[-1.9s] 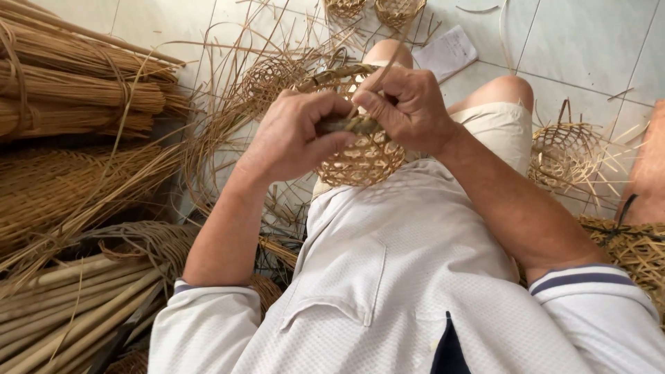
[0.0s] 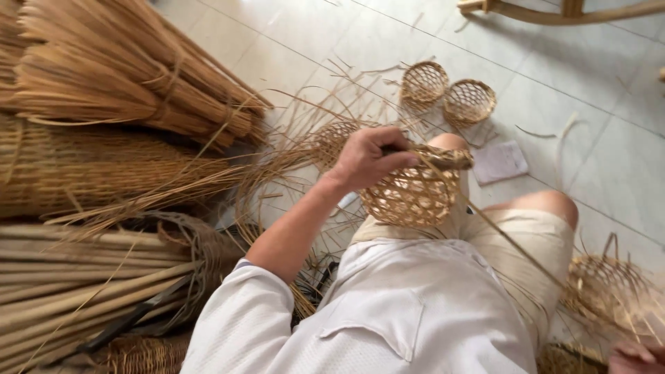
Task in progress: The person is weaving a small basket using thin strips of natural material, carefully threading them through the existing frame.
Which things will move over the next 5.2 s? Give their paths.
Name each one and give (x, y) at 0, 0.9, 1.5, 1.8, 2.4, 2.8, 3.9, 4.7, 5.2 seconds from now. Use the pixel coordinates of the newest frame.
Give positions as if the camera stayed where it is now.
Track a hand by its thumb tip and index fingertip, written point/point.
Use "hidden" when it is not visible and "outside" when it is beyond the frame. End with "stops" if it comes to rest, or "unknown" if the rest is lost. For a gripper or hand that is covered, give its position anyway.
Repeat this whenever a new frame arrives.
small open-weave bamboo basket: (416, 187) (429, 183) (430, 186) (427, 187) (417, 192) (420, 188) (428, 187) (433, 184) (432, 182)
long thin bamboo binding strip: (519, 251) (473, 266) outside (633, 169) (596, 127) (572, 188) (657, 208) (553, 246) (469, 353)
left hand: (416, 159)/(407, 159) (429, 168)/(416, 158) (431, 176)/(416, 166) (426, 174)/(414, 164) (430, 182)/(415, 170) (423, 174)/(411, 168) (428, 183)/(413, 170) (430, 199)/(416, 179) (427, 213)/(414, 190)
right hand: outside (531, 366)/(518, 355) (560, 274)/(564, 262) (494, 243)/(504, 236) (573, 346)/(534, 342) outside (466, 209)/(463, 208) (436, 207)/(436, 194) (458, 218)/(457, 218)

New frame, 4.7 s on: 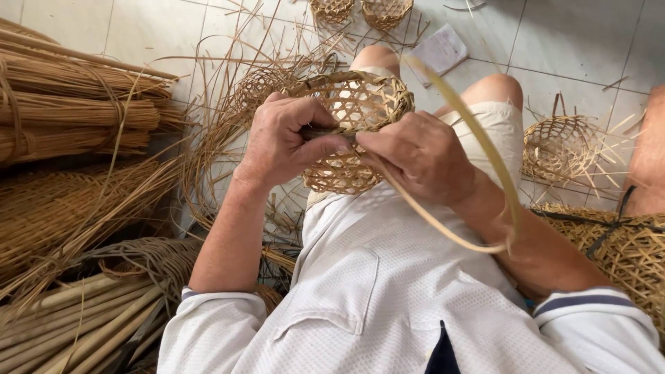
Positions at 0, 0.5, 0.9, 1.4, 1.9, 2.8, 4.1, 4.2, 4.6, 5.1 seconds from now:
small open-weave bamboo basket: (351, 130) (350, 129) (355, 132) (350, 130) (366, 140) (361, 136) (364, 133) (360, 133) stops
long thin bamboo binding strip: (488, 151) (438, 287) (463, 293) (380, 317) (414, 83) (314, 109) (346, 161) (343, 97) (362, 77) (345, 77)
left hand: (352, 149)/(333, 131) (355, 166)/(336, 143) (362, 175)/(338, 152) (356, 172)/(330, 151) (358, 184)/(340, 162) (361, 184)/(335, 160) (363, 176)/(340, 155) (359, 176)/(339, 152) (355, 185)/(331, 161) (359, 182)/(321, 162)
right hand: (364, 152)/(359, 139) (390, 156)/(389, 156) (356, 126)/(365, 138) (359, 127)/(392, 145) (404, 39)/(409, 53) (352, 153)/(374, 165) (355, 138)/(387, 158) (356, 146)/(373, 162) (359, 114)/(364, 129) (355, 132)/(362, 143)

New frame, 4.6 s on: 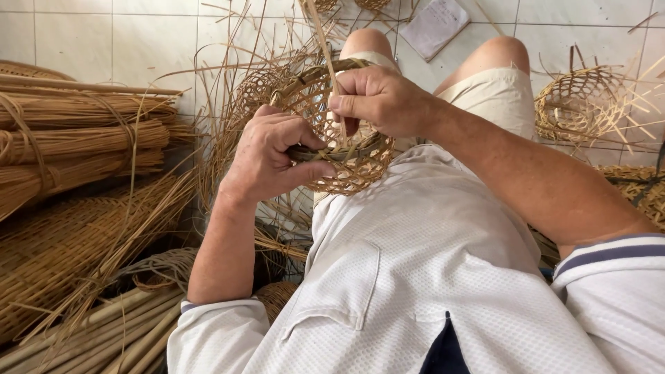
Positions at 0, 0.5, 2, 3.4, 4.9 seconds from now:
small open-weave bamboo basket: (335, 127) (336, 125) (323, 120) (308, 119) (310, 119)
long thin bamboo binding strip: (330, 68) (314, 71) (425, 125) (488, 154) (408, 275)
left hand: (339, 178)/(313, 157) (345, 174)/(304, 159) (326, 142)/(310, 132) (286, 132)/(272, 136) (299, 127)/(288, 132)
right hand: (334, 106)/(342, 121) (334, 124)/(343, 135) (383, 152)/(366, 159) outside (330, 150)/(332, 154)

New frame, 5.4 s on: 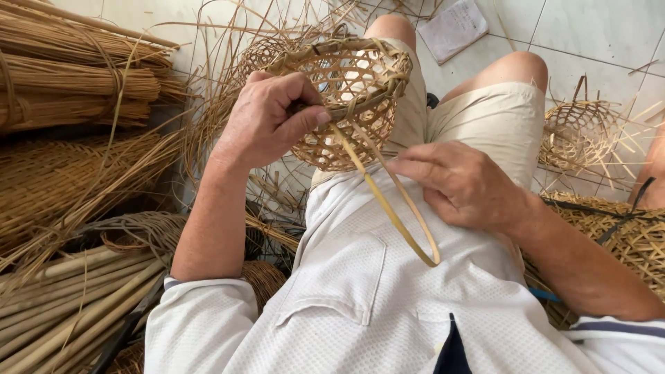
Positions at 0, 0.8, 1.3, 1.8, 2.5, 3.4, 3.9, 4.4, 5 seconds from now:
small open-weave bamboo basket: (341, 102) (342, 110) (342, 106) (343, 106) (344, 104) (345, 102) (343, 100) (341, 99) (355, 103)
long thin bamboo binding strip: (430, 263) (465, 184) (463, 204) (476, 226) (471, 226) (448, 221) (439, 229) (436, 233) (422, 276)
left hand: (333, 117)/(316, 114) (365, 89)/(343, 91) (359, 84)/(335, 85) (355, 96)/(331, 98) (343, 99)/(327, 98) (346, 99)/(323, 97) (346, 112)/(322, 112) (344, 125)/(323, 123) (351, 150)/(332, 139)
right hand: (418, 172)/(393, 155) (351, 100)/(370, 84) (345, 91)/(360, 76) (340, 104)/(350, 80) (337, 101)/(338, 82) (357, 105)/(345, 76) (351, 120)/(349, 88) (387, 113)/(381, 89) (394, 160)/(406, 168)

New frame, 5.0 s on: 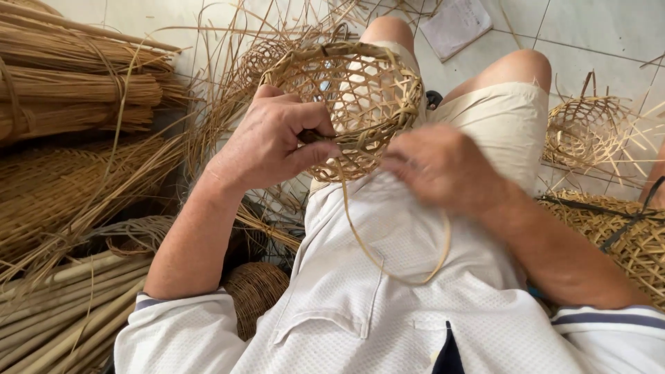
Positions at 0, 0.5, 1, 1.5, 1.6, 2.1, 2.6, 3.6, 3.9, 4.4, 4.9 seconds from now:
small open-weave bamboo basket: (345, 109) (345, 102) (352, 110) (348, 114) (355, 122) (348, 128) (337, 114) (337, 106) (328, 104) (329, 101) (326, 98)
long thin bamboo binding strip: (418, 284) (429, 288) (364, 191) (369, 170) (353, 124) outside (385, 49) (399, 50) (398, 54) (373, 44) (425, 37)
left hand: (343, 157)/(324, 146) (349, 178)/(327, 167) (354, 180)/(330, 168) (346, 173)/(331, 153) (342, 175)/(332, 156) (340, 170)/(326, 161) (336, 151)/(335, 123) (325, 134)/(324, 129) (312, 142)/(303, 145) (318, 120)/(308, 118) (329, 101)/(324, 94)
right hand: (386, 167)/(400, 173) (340, 154)/(345, 168) outside (343, 141)/(350, 149) (336, 83)/(330, 85) (344, 138)/(380, 155) (353, 86)/(358, 109) (343, 101)/(350, 120) (316, 125)/(332, 140) (332, 86)/(337, 107) (339, 86)/(344, 100)

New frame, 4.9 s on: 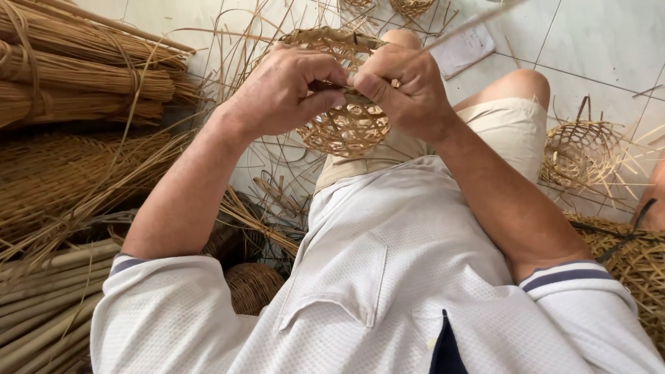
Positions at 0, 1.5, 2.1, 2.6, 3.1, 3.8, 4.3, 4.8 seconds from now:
small open-weave bamboo basket: (341, 93) (343, 94) (344, 94) (343, 95) (347, 90) (358, 91) stops
long thin bamboo binding strip: (436, 44) (470, 190) (407, 214) (401, 218) (417, 229) (375, 159) (346, 75) (399, 56)
left hand: (343, 98)/(340, 90) (322, 74)/(327, 68) (335, 86)/(336, 79) (345, 95)/(342, 92) (352, 112)/(345, 110) (363, 126)/(347, 113) (367, 124)/(349, 108) (370, 133)/(354, 115)
right hand: (354, 82)/(357, 97) (546, 253)/(521, 201) (452, 186)/(443, 180) (362, 133)/(357, 133) (424, 155)/(396, 140) (353, 31)/(347, 51) (365, 77)/(383, 97) outside/(406, 25)

